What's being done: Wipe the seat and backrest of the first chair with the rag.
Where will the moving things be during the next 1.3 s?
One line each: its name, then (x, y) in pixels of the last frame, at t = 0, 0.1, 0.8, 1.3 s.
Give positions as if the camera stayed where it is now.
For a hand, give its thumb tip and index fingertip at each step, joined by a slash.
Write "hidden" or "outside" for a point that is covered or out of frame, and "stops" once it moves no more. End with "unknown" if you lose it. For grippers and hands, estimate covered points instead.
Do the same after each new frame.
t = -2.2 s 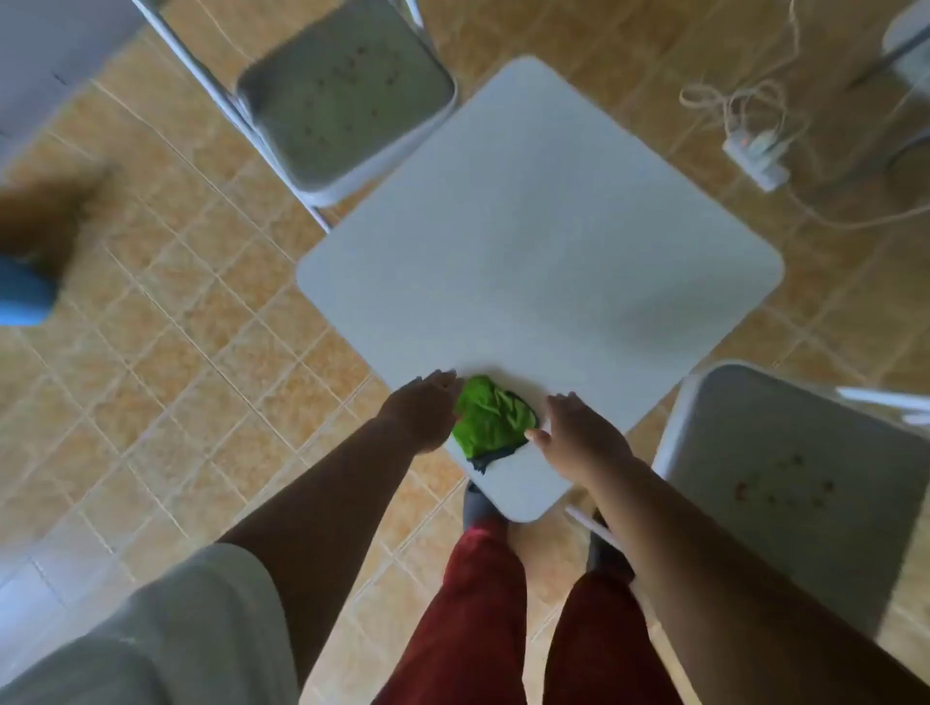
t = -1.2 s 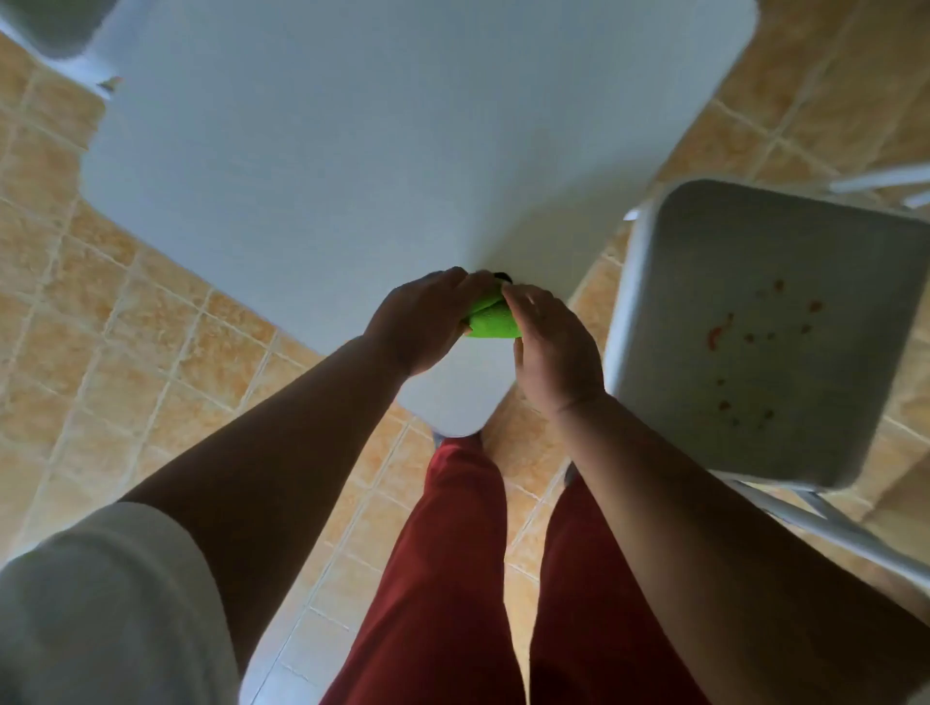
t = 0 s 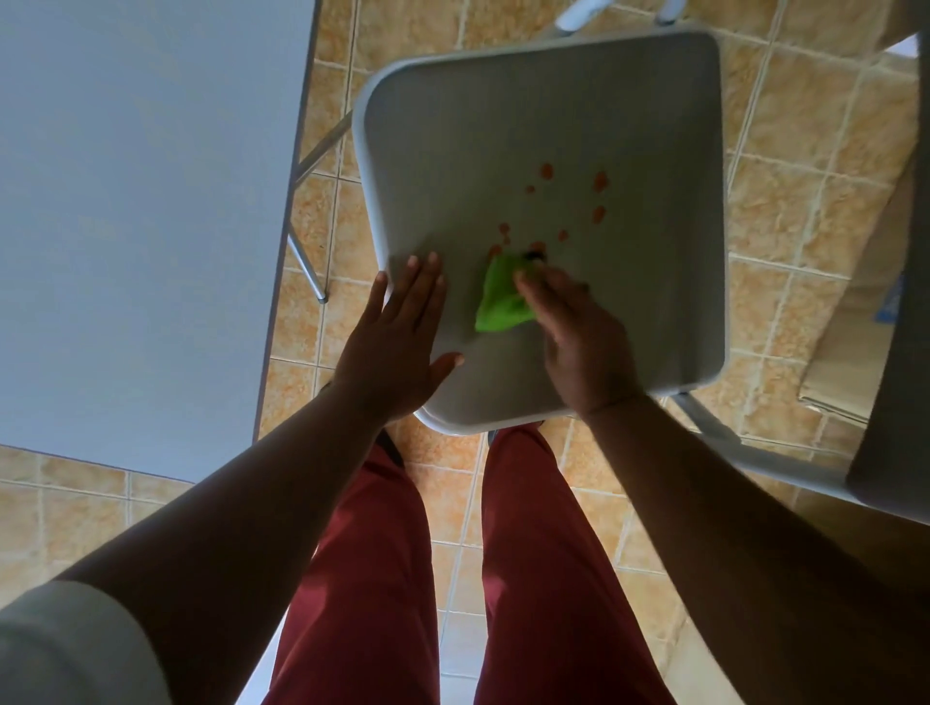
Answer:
green rag with black trim: (510, 292) (550, 217) (491, 310) (603, 252)
left hand: (460, 351)/(435, 276) (459, 347)/(433, 273) (431, 334)/(425, 271) (433, 351)/(431, 284)
right hand: (555, 313)/(526, 269) (591, 245)/(578, 194) (503, 330)/(477, 307) (599, 289)/(590, 249)

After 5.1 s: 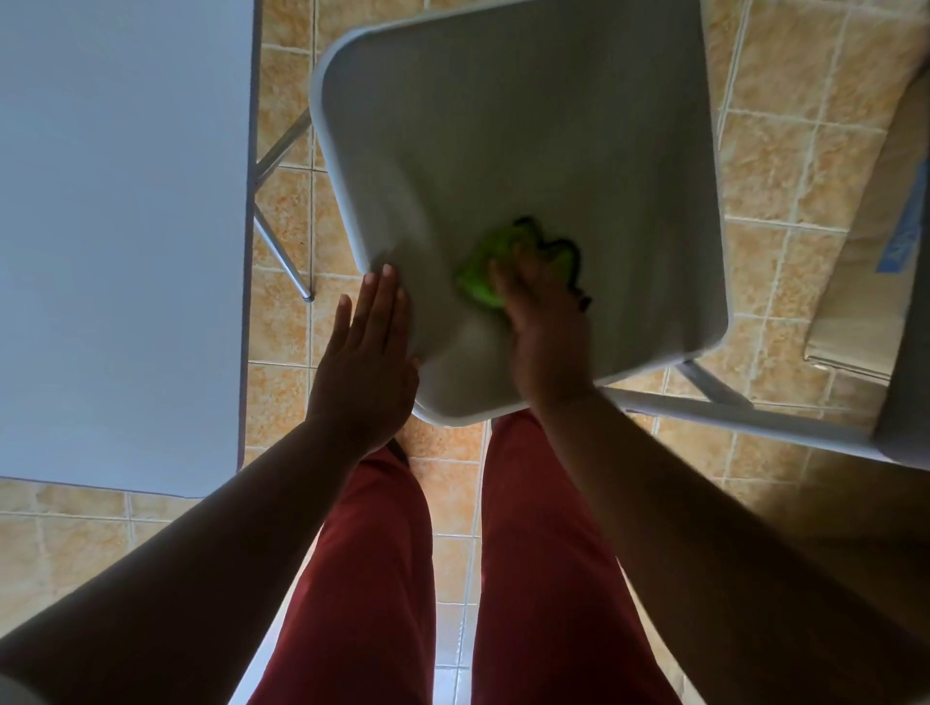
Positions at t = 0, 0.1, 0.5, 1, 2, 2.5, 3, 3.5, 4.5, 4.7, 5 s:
green rag with black trim: (517, 266) (486, 317) (664, 260) (636, 263) (415, 211) (505, 305) (513, 227) outside outside outside outside
left hand: (412, 355)/(398, 289) (413, 357)/(399, 293) (418, 382)/(410, 317) (409, 394)/(404, 331) (377, 394)/(356, 328) (396, 374)/(377, 300) (418, 360)/(407, 286) (729, 305)/(720, 171) outside outside outside
right hand: (511, 301)/(498, 260) (486, 347)/(463, 320) (623, 264)/(649, 252) (640, 285)/(639, 251) (426, 254)/(394, 223) (536, 333)/(500, 298) (543, 260)/(506, 222) outside outside outside outside

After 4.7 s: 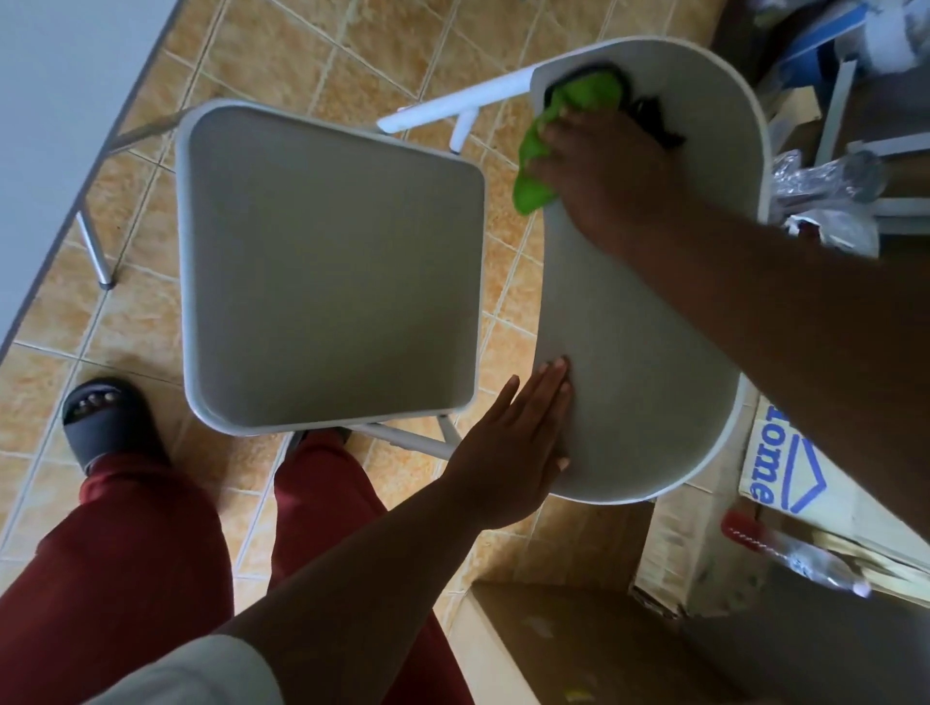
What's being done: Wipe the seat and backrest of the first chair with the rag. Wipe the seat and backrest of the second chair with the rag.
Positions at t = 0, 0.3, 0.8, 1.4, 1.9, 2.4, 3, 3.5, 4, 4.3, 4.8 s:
green rag with black trim: (577, 134) (573, 330) (608, 214) (633, 224) (567, 439) (678, 251) (533, 443) outside hidden hidden hidden
left hand: (559, 450)/(561, 383) (537, 473)/(535, 406) (517, 424)/(513, 361) (528, 468)/(527, 407) (516, 458)/(512, 396) (566, 440)/(560, 370) (510, 483)/(513, 389) outside unknown
right hand: (548, 177)/(557, 154) (577, 374)/(558, 360) (581, 297)/(580, 264) (609, 265)/(603, 236) (570, 461)/(545, 432) (645, 292)/(635, 273) (552, 461)/(540, 413) outside unknown

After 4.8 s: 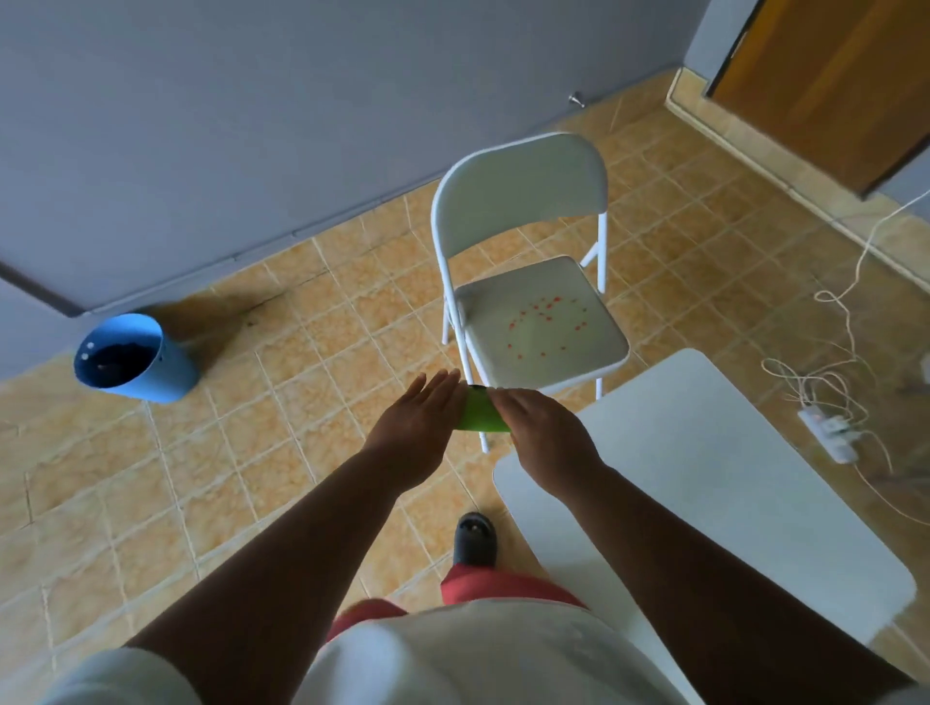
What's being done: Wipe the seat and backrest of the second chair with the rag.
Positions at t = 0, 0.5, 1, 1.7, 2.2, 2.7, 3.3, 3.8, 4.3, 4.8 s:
green rag with black trim: (482, 410) (490, 314) (503, 335) (510, 347) (522, 336) (530, 341) (597, 295) (499, 324) (571, 310) (500, 369)
left hand: (436, 427)/(456, 386) (447, 319)/(477, 303) (482, 324)/(496, 331) (496, 363)/(502, 333) (489, 363)/(496, 337) (493, 363)/(494, 337) (499, 363)/(499, 336) (483, 367)/(478, 340) (493, 358)/(493, 332) (489, 360)/(490, 335)
right hand: (513, 429)/(494, 391) (505, 328)/(504, 307) (509, 356)/(509, 327) (508, 356)/(515, 340) (535, 344)/(526, 331) (535, 355)/(533, 338) (595, 302)/(603, 291) (506, 336)/(497, 327) (579, 321)/(576, 309) (514, 374)/(501, 370)

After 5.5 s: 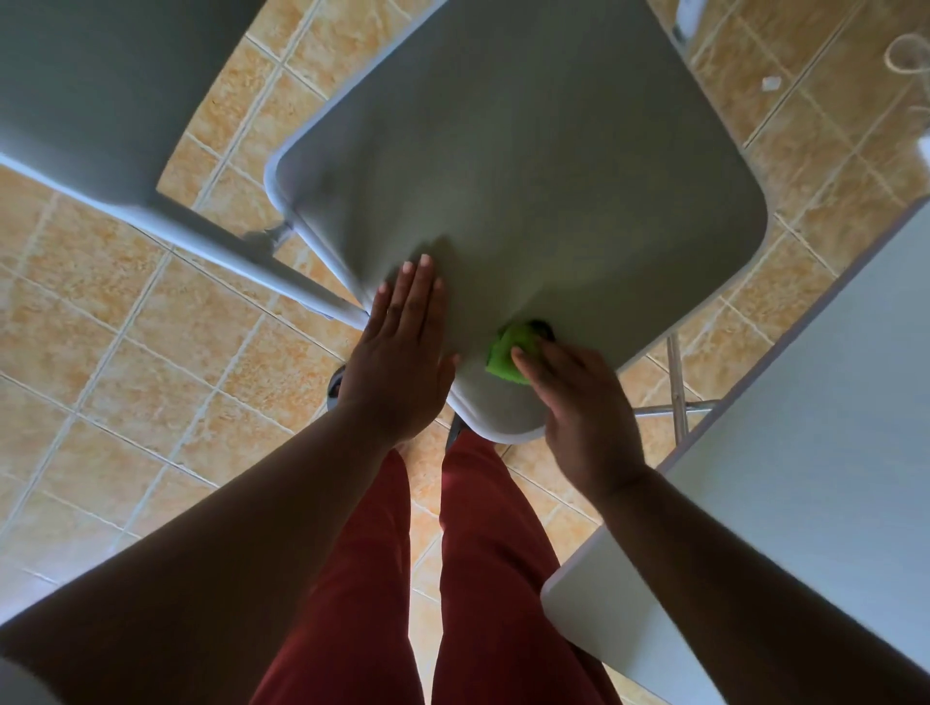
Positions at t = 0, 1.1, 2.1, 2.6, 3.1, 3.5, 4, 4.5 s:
green rag with black trim: (519, 352) outside (385, 246) (564, 364) (518, 356) (720, 196) (514, 368) outside
left hand: (451, 348)/(432, 278) (444, 331)/(424, 264) (413, 383)/(374, 319) (447, 375)/(419, 306) (454, 358)/(438, 288) (462, 356)/(449, 285) (458, 357)/(448, 277) (363, 176)/outside
right hand: (556, 391)/(523, 342) outside (419, 269)/(378, 252) (624, 373)/(563, 360) (549, 392)/(514, 353) (728, 217)/(728, 190) (550, 413)/(524, 360) (569, 120)/outside

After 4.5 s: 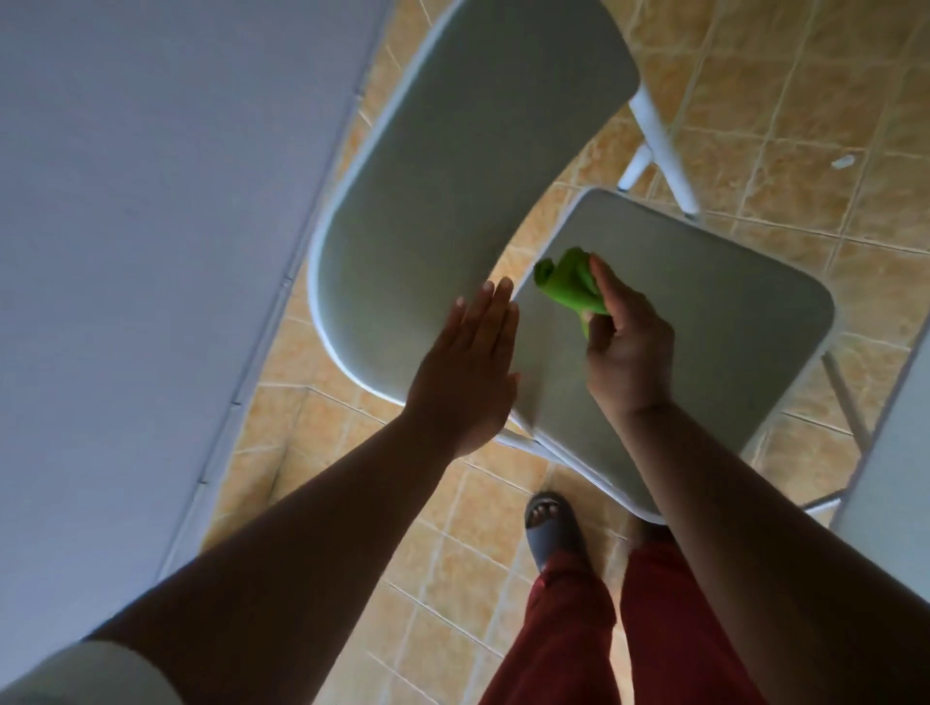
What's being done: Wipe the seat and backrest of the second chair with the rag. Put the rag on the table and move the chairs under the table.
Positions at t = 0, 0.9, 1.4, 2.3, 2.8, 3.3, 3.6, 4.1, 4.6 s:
green rag with black trim: (571, 283) (433, 276) (426, 239) (333, 341) (540, 100) (392, 398) (480, 385) (654, 455) outside
left hand: (516, 373)/(506, 305) (353, 328)/(345, 251) (333, 274)/(316, 192) (291, 344)/(269, 282) (321, 327)/(318, 260) (322, 341)/(314, 272) (464, 439)/(446, 360) (608, 455)/(622, 418) outside
right hand: (599, 320)/(604, 260) (482, 304)/(460, 253) (452, 281)/(442, 235) (377, 361)/(346, 332) (557, 131)/(549, 124) (428, 418)/(405, 384) (491, 412)/(488, 366) (671, 496)/(672, 446) outside

